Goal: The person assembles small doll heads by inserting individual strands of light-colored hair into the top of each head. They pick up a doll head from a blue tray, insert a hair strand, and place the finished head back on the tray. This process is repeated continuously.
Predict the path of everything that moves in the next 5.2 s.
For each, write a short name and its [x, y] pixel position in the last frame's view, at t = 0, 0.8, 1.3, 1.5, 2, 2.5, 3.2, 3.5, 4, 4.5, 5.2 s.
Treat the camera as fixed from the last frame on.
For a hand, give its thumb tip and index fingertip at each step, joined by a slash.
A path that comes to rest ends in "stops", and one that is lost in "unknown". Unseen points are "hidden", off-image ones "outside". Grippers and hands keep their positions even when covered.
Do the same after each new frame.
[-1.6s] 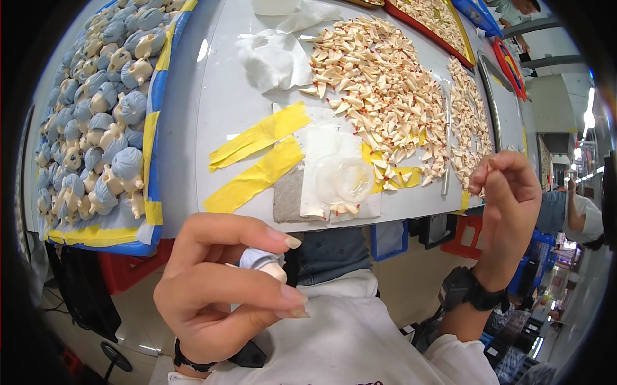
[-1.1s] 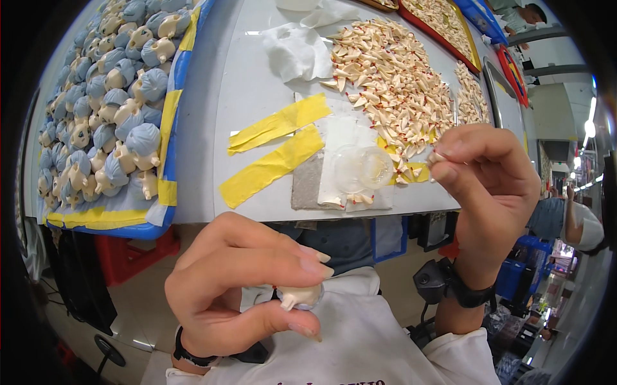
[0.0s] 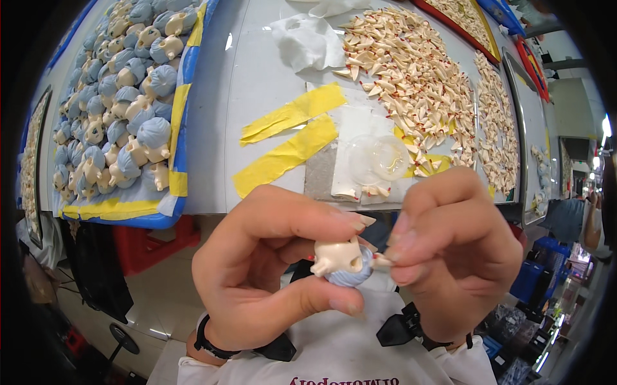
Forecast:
blue-haired doll head: [342, 263] [473, 211] [541, 163] hidden hidden hidden hidden hidden hidden hidden hidden
blue-haired doll head: hidden hidden hidden hidden hidden [61, 169] [278, 266] [310, 251] [349, 244] [366, 276] [372, 254]
small cream pointed piece with red tip: hidden hidden hidden hidden hidden [533, 158] [404, 160] [386, 156] [431, 255] [387, 296] [389, 288]
left hand: [381, 332]/[325, 217] [373, 296]/[373, 235] [117, 139]/[99, 84] [139, 118]/[125, 66] [115, 150]/[115, 113] [74, 176]/[49, 143] [293, 293]/[267, 232] [326, 276]/[297, 218] [356, 280]/[339, 215] [366, 301]/[364, 250] [370, 277]/[371, 251]
right hand: [379, 269]/[404, 247] [461, 229]/[467, 189] [541, 173]/[544, 160] [516, 179]/[518, 162] [522, 157]/[522, 154] [538, 160]/[541, 155] [436, 153]/[430, 140] [413, 148]/[407, 133] [416, 280]/[460, 238] [384, 291]/[419, 281] [405, 251]/[407, 271]

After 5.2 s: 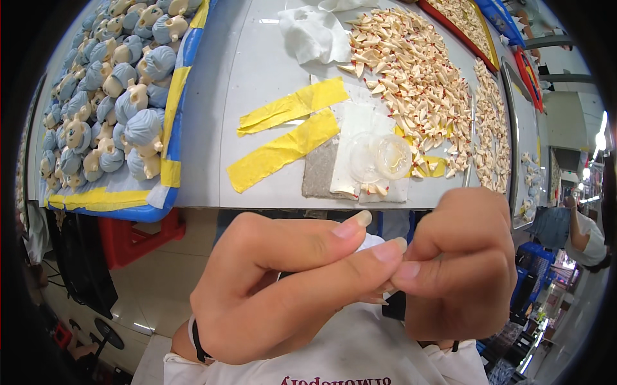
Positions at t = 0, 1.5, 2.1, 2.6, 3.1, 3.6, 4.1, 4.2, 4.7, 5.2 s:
blue-haired doll head: [373, 252] [284, 235] [282, 229] [277, 245] [312, 239] [326, 258] [361, 277] [357, 273] [423, 236] [531, 188]
small cream pointed piece with red tip: [389, 287] [292, 246] [284, 237] [267, 251] [292, 233] [295, 258] [331, 284] [329, 279] hidden hidden
small cream pointed piece with red tip: hidden [469, 130] [484, 135] [486, 140] [411, 158] [429, 163] [384, 275] [377, 270] hidden hidden
left hand: [368, 275]/[375, 250] [337, 281]/[275, 195] [333, 272]/[272, 182] [330, 296]/[262, 209] [324, 298]/[312, 270] [352, 318]/[313, 211] [368, 330]/[340, 243] [369, 322]/[340, 238] [385, 266]/[399, 238] [86, 149]/[67, 116]
right hand: [403, 250]/[411, 270] [475, 133]/[477, 126] [493, 140]/[484, 129] [491, 144]/[496, 133] [428, 173]/[433, 157] [433, 175]/[451, 161] [383, 270]/[412, 273] [384, 259]/[408, 269] [405, 277]/[412, 207] [527, 196]/[534, 181]

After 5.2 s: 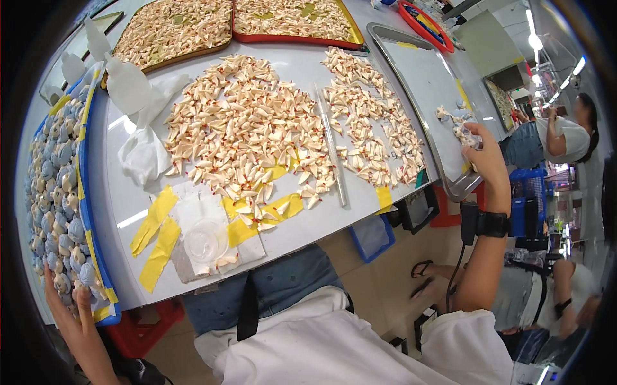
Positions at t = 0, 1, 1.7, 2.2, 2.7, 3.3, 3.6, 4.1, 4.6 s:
blue-haired doll head: hidden hidden [70, 298] [96, 306] [104, 312] [123, 343] [129, 343] [163, 330] [170, 327]
small cream pointed piece with red tip: hidden hidden hidden hidden hidden hidden [361, 196] [261, 202] [222, 242]
left hand: [70, 287]/[49, 267] [73, 286]/[64, 264] [75, 300]/[58, 284] [110, 308]/[84, 298] [120, 316]/[86, 297] [140, 374]/[117, 334] [142, 373]/[122, 326] [194, 354]/[151, 322] [194, 350]/[158, 316]
right hand: [468, 148]/[469, 129] [402, 144]/[402, 133] [399, 151]/[401, 143] [401, 147]/[404, 136] [429, 121]/[428, 118] [399, 168]/[394, 156] [364, 187]/[364, 167] [267, 207]/[261, 181] [229, 239]/[226, 223]

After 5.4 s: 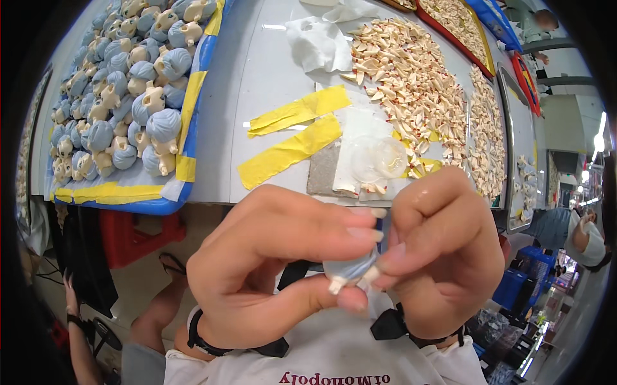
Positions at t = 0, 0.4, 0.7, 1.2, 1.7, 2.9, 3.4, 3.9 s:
blue-haired doll head: [350, 265] [304, 240] [263, 210] [271, 209] [299, 222] [312, 207] [303, 201] [295, 208]
small cream pointed piece with red tip: [368, 277] [327, 246] [271, 225] [281, 220] hidden hidden hidden hidden
left hand: [355, 299]/[346, 244] [335, 283]/[299, 210] [320, 269]/[252, 182] [316, 247]/[267, 186] [324, 250]/[316, 205] [329, 230]/[321, 195] [324, 227]/[315, 192] [317, 241]/[310, 188]
right hand: [360, 262]/[395, 260] [471, 164]/[478, 143] [443, 143]/[442, 126] [440, 136]/[442, 126] [449, 141]/[455, 131] [443, 122]/[445, 117] [474, 105]/[470, 90] [493, 140]/[491, 132]

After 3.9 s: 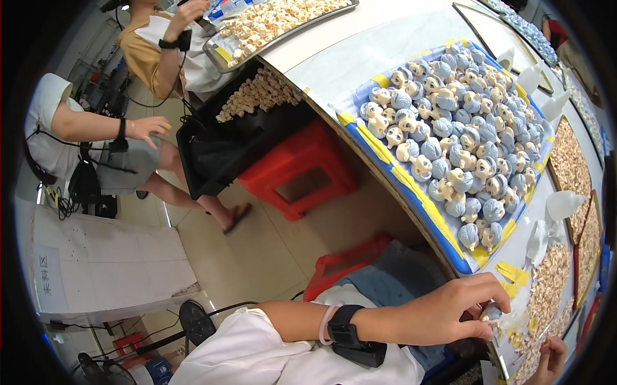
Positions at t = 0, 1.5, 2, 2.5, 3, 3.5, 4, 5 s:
blue-haired doll head: [492, 313] [498, 337] [489, 348] outside hidden hidden hidden hidden
blue-haired doll head: hidden hidden hidden hidden hidden hidden [473, 140] [485, 332]
left hand: [488, 333]/[504, 310] [487, 370]/[505, 322] [475, 375]/[500, 330] [488, 219]/[501, 158] [504, 195]/[501, 150] [483, 159]/[484, 136] [473, 146]/[482, 131] [476, 356]/[495, 330]
right hand: [550, 345]/[552, 340] [503, 354]/[515, 352] [489, 362]/[514, 353] outside/[541, 381] [548, 357]/[556, 345] [547, 347]/[549, 346] [550, 361]/[552, 356] [549, 348]/[551, 350]

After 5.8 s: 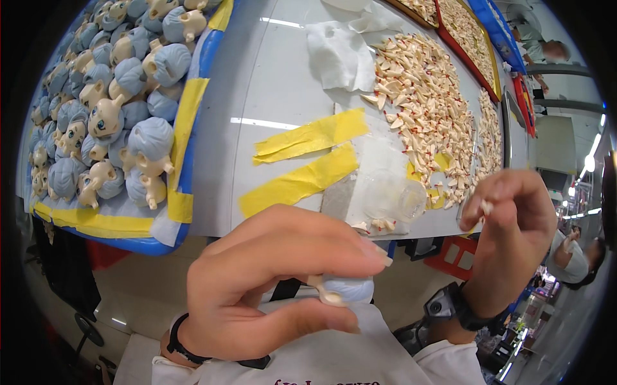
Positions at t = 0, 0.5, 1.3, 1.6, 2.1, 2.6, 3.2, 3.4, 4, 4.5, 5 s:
blue-haired doll head: [345, 288] [361, 301] [351, 309] [353, 298] [361, 290] [368, 309] [303, 262] [304, 259] [303, 277] [301, 280] [326, 275]
small cream pointed piece with red tip: [486, 207] [373, 313] [463, 279] [423, 197] [429, 246] [386, 310] [330, 266] [331, 262] [331, 279] [327, 285] [352, 282]
small cream pointed piece with red tip: hidden hidden hidden hidden hidden hidden hidden hidden [478, 143] [507, 175] hidden
left hand: [351, 330]/[351, 264] [366, 321]/[366, 273] [370, 317]/[375, 282] [367, 315]/[373, 270] [362, 325]/[366, 267] [362, 326]/[370, 289] [335, 304]/[291, 235] [335, 303]/[291, 232] [338, 314]/[293, 245] [325, 315]/[292, 250] [334, 306]/[346, 254]
right hand: [506, 195]/[494, 188] [354, 326]/[394, 311] [449, 285]/[477, 267] [436, 200]/[450, 190] [436, 242]/[456, 246] [382, 292]/[406, 305] [460, 163]/[463, 149] [458, 161]/[465, 152] [489, 148]/[488, 136] [514, 175]/[507, 167] [501, 212]/[501, 210]

